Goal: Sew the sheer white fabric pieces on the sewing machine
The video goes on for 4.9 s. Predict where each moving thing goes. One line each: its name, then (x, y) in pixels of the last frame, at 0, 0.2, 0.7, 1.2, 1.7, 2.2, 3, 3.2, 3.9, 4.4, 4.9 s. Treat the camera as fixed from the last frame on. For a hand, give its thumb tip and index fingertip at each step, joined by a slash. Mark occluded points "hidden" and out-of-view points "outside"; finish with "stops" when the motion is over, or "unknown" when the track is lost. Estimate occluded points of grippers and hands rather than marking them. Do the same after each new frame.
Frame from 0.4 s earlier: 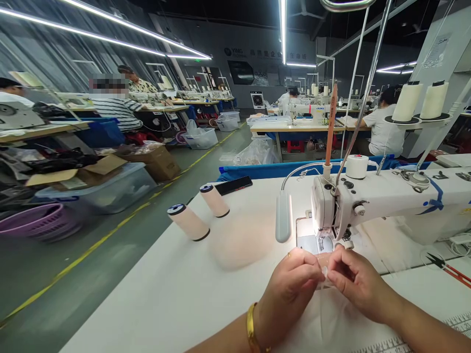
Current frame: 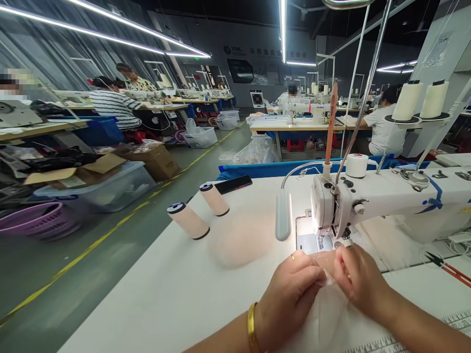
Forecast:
left hand: (320, 277)/(324, 289) (315, 278)/(325, 287) (313, 275)/(325, 281) (311, 278)/(325, 283) (313, 279)/(324, 285) (315, 277)/(324, 286) (324, 273)/(323, 283) (323, 272)/(318, 285) (316, 276)/(333, 276) (318, 274)/(328, 275) (315, 276)/(330, 270)
right hand: (341, 259)/(342, 270) (340, 253)/(340, 264) (330, 282)/(330, 282) (337, 275)/(335, 284) (333, 279)/(332, 285) (330, 280)/(322, 278) (334, 284)/(326, 291) (336, 284)/(326, 290) (339, 284)/(331, 293) (337, 281)/(334, 291) (337, 281)/(332, 291)

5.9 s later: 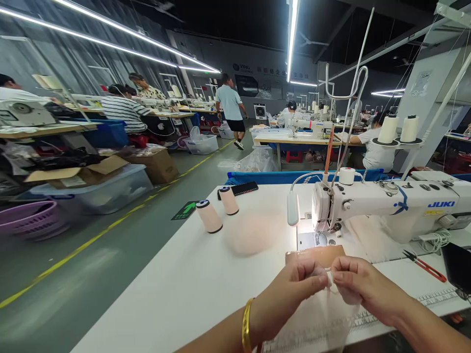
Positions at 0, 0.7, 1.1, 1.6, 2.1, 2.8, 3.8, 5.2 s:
sheer white fabric piece: (322, 316) (325, 319) (321, 296) (323, 286) (323, 279) (323, 282) stops
left hand: (337, 278)/(322, 291) (331, 278)/(319, 294) (312, 261)/(311, 267) (314, 261)/(316, 270) (313, 256)/(317, 261) (312, 257)/(313, 256) (317, 256)/(312, 266) (315, 258)/(316, 267)
right hand: (332, 273)/(339, 284) (326, 275)/(336, 280) (322, 260)/(322, 260) (327, 255)/(324, 265) (330, 252)/(318, 254) (324, 254)/(316, 252) (323, 254)/(323, 262) (324, 253)/(322, 259)

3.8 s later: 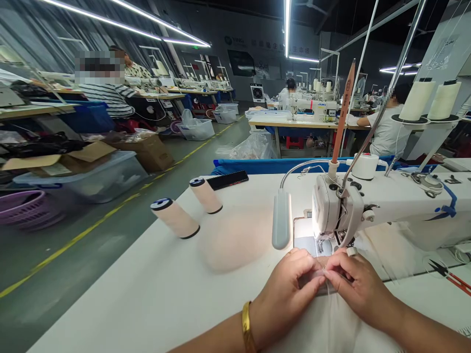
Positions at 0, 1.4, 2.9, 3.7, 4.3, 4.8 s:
sheer white fabric piece: (331, 314) (331, 313) (326, 298) (326, 268) (325, 262) (329, 299)
left hand: (321, 275)/(315, 287) (318, 273)/(320, 285) (313, 268)/(318, 271) (311, 272)/(316, 271) (319, 271)/(315, 280) (319, 295)/(312, 316)
right hand: (330, 270)/(330, 281) (330, 265)/(327, 273) (339, 257)/(324, 254) (338, 265)/(329, 271) (337, 257)/(332, 264) (341, 292)/(333, 298)

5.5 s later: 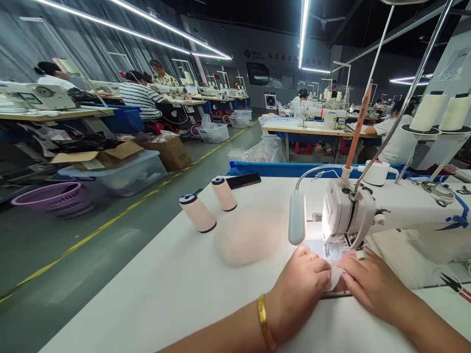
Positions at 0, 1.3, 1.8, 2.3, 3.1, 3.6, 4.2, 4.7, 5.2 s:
sheer white fabric piece: (333, 275) (329, 270) (329, 265) (329, 259) (328, 253) (332, 274) (330, 275) (328, 272) (334, 266)
left hand: (328, 274)/(325, 290) (318, 276)/(324, 289) (318, 279)/(327, 286) (319, 267)/(325, 276) (326, 268)/(322, 259) (321, 274)/(316, 280) (327, 277)/(327, 286) (318, 278)/(326, 279) (331, 282)/(326, 265)
right hand: (349, 273)/(342, 277) (349, 283)/(330, 284) (350, 280)/(330, 277) (349, 273)/(328, 271) (351, 264)/(331, 256) (350, 274)/(337, 280) (348, 274)/(335, 281) (338, 305)/(328, 280) (343, 265)/(335, 272)

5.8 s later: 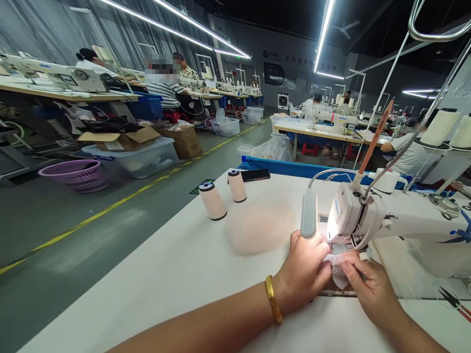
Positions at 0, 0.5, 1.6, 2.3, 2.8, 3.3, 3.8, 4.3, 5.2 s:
sheer white fabric piece: (336, 265) (333, 278) (330, 263) (331, 267) (329, 262) (328, 255) (324, 251) (303, 276) (299, 309)
left hand: (325, 262)/(327, 265) (328, 289)/(329, 303) (324, 264)/(326, 274) (320, 277)/(326, 289) (317, 275)/(326, 281) (319, 259)/(322, 270) (318, 260)/(318, 253) (310, 257)/(312, 262) (304, 267)/(306, 262)
right hand: (344, 264)/(333, 268) (342, 294)/(341, 301) (338, 283)/(331, 264) (339, 278)/(341, 294) (339, 275)/(332, 282) (342, 267)/(329, 264) (341, 267)/(330, 254) (316, 293)/(304, 287) (323, 296)/(333, 308)

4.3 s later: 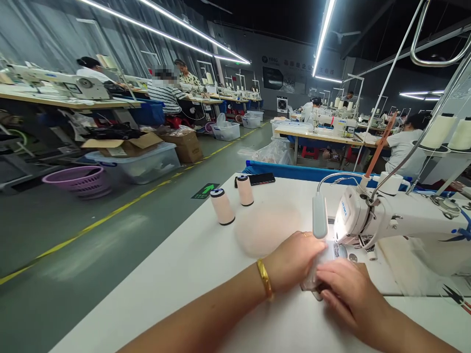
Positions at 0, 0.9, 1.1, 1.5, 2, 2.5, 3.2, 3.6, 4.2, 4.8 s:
sheer white fabric piece: (313, 275) (311, 306) (318, 301) (334, 297) (334, 299) (333, 304) (334, 303) (334, 303) (336, 303) (339, 299)
left hand: (318, 257)/(320, 261) (313, 266)/(315, 261) (318, 263)/(322, 256) (337, 272)/(323, 271) (338, 271)/(330, 286) (336, 277)/(332, 290) (339, 276)/(330, 278) (339, 276)/(332, 278) (334, 268)/(322, 276) (327, 272)/(332, 282)
right hand: (327, 290)/(315, 284) (333, 293)/(342, 303) (329, 281)/(344, 291) (341, 267)/(339, 276) (339, 269)/(334, 272) (343, 272)/(343, 282) (341, 271)/(342, 281) (342, 271)/(341, 282) (342, 265)/(344, 277) (344, 265)/(340, 274)

